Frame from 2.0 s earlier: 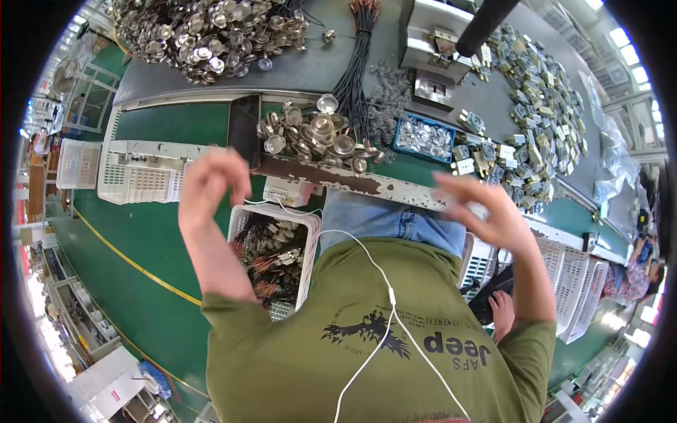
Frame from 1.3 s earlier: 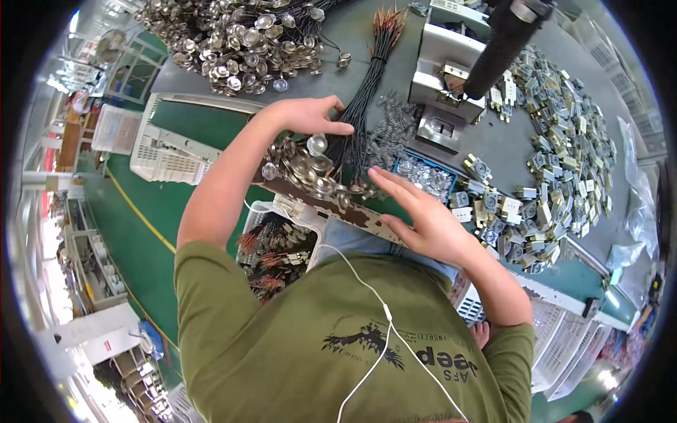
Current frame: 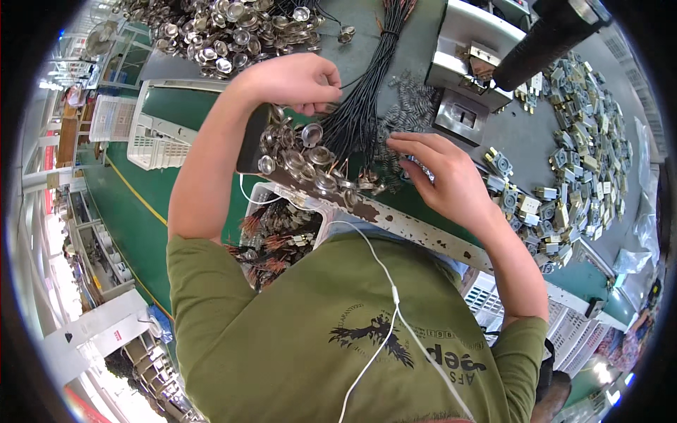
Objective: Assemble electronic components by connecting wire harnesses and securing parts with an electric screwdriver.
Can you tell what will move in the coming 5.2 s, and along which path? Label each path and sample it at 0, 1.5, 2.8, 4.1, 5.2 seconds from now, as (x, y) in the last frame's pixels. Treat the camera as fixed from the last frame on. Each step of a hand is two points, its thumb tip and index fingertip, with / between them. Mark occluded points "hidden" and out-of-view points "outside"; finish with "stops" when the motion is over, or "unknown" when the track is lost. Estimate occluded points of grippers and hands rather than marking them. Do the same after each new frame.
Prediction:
black wire with round metal cap: hidden hidden (470, 135) (471, 155) (451, 166)
left hand: (336, 98)/(334, 96) (331, 104)/(345, 106) (432, 138)/(437, 131) (429, 132)/(439, 130) (430, 169)/(423, 151)
right hand: (407, 165)/(393, 144) (391, 127)/(367, 111) (479, 157)/(473, 129) (477, 149)/(468, 144) (452, 181)/(452, 151)

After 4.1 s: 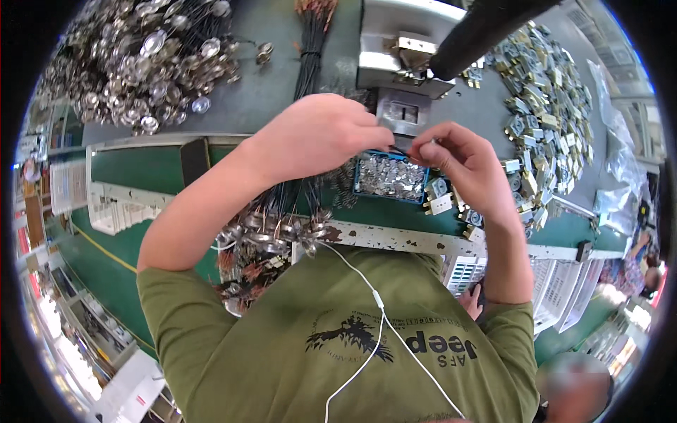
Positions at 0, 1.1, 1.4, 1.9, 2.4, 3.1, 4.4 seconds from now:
metal thermostat body with brass tabs: (444, 149) (444, 149) (444, 149) (455, 148) (417, 125) (401, 111) (406, 112)
black wire with round metal cap: (419, 154) (401, 167) (386, 186) (386, 189) (380, 192) (384, 190) (407, 185)
left hand: (367, 141)/(379, 136) (379, 177)/(367, 161) (366, 191)/(377, 168) (366, 195)/(391, 179) (363, 196)/(380, 184) (363, 195)/(386, 179) (388, 187)/(402, 178)
right hand: (424, 147)/(414, 142) (406, 181)/(399, 150) (435, 143)/(425, 100) (460, 161)/(460, 134) (420, 139)/(414, 111) (415, 126)/(409, 104) (428, 120)/(425, 108)

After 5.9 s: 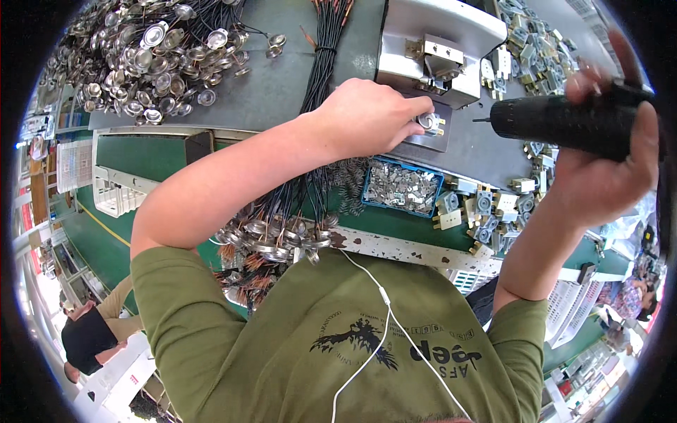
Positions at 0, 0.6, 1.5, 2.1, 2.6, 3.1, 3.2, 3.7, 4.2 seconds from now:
black electric screwdriver: (577, 122) (562, 60) (559, 42) (558, 67) (552, 59) (537, 27) (534, 21) (555, 43) (547, 99)
right hand: (629, 104)/(613, 65) (581, 12)/outside outside (567, 8)/outside outside outside outside outside (552, 50)/(533, 35)

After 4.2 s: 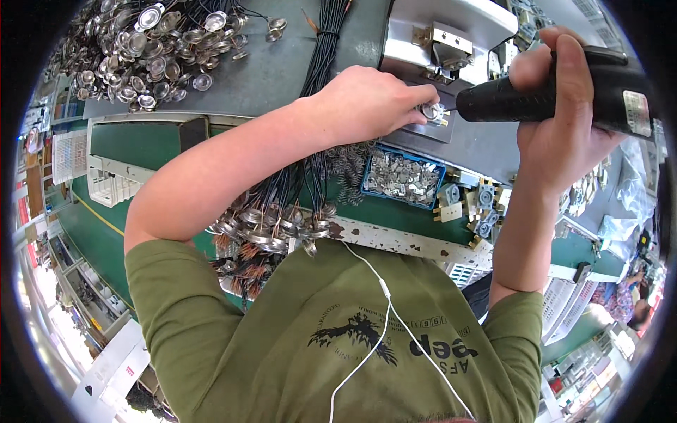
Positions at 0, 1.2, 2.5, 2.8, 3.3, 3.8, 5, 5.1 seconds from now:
black electric screwdriver: (559, 97) (541, 99) (550, 48) (550, 48) (560, 90) (584, 70) (584, 105) (583, 111)
left hand: (418, 122)/(423, 103) (422, 125)/(420, 105) (434, 11)/outside (418, 13)/outside (398, 187)/(397, 182) (410, 192)/(415, 184) (412, 130)/(406, 119) (410, 130)/(406, 120)
right hand: (568, 49)/(549, 32) (536, 53)/(520, 37) (568, 45)/outside (526, 1)/outside (590, 53)/(580, 15) (598, 27)/(580, 3) (590, 57)/(567, 29) (578, 50)/(554, 26)

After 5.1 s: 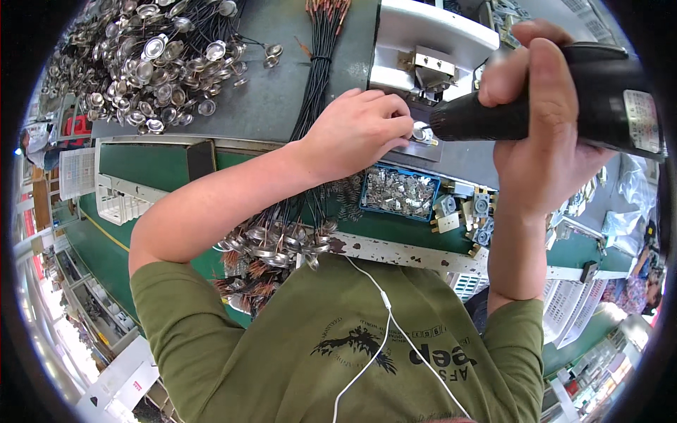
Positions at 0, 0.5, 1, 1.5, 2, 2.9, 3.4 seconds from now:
black electric screwdriver: (555, 106) (518, 65) (465, 38) (493, 48) (559, 93) (499, 21) (499, 21)
metal thermostat body with brass tabs: (424, 134) (425, 136) (425, 134) (424, 134) (430, 136) (342, 50) (290, 14)
metal thermostat body with brass tabs: hidden hidden hidden hidden hidden (531, 143) (500, 155)
left hand: (403, 145)/(398, 136) (395, 142)/(397, 137) (400, 142)/(398, 134) (402, 143)/(393, 126) (410, 148)/(426, 127) (315, 47)/(320, 31) (344, 100)/(347, 85)
right hand: (538, 46)/(514, 27) (441, 46)/(454, 36) (396, 19)/(406, 12) (396, 54)/(413, 37) (522, 50)/(532, 25) (538, 156)/(529, 127) (506, 169)/(507, 137)

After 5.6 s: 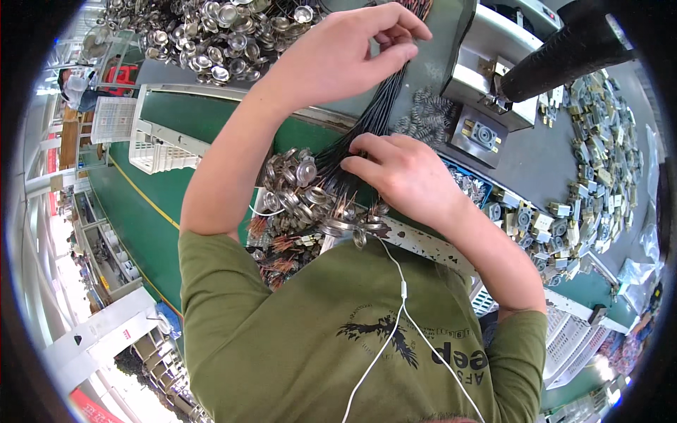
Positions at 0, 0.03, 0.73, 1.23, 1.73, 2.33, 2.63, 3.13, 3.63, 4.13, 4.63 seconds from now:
black wire with round metal cap: hidden hidden (356, 181) (428, 220) (413, 206) (486, 203) (488, 207) (494, 209) (533, 144) (495, 157) (480, 168)
left hand: (405, 50)/(415, 33) (397, 54)/(406, 38) (381, 133)/(389, 130) (463, 121)/(469, 111) (420, 85)/(421, 75) (413, 76)/(418, 65) (471, 131)/(480, 125) (480, 147)/(485, 133) (470, 157)/(474, 147) (452, 146)/(458, 139) (458, 172)/(460, 154)
right hand: (387, 179)/(345, 155) (390, 180)/(355, 159) (383, 178)/(349, 158) (471, 206)/(481, 184) (405, 230)/(414, 202) (483, 207)/(475, 178) (474, 201)/(476, 176) (478, 211)/(495, 188) (520, 156)/(525, 135) (492, 167)/(482, 149) (487, 176)/(482, 151)

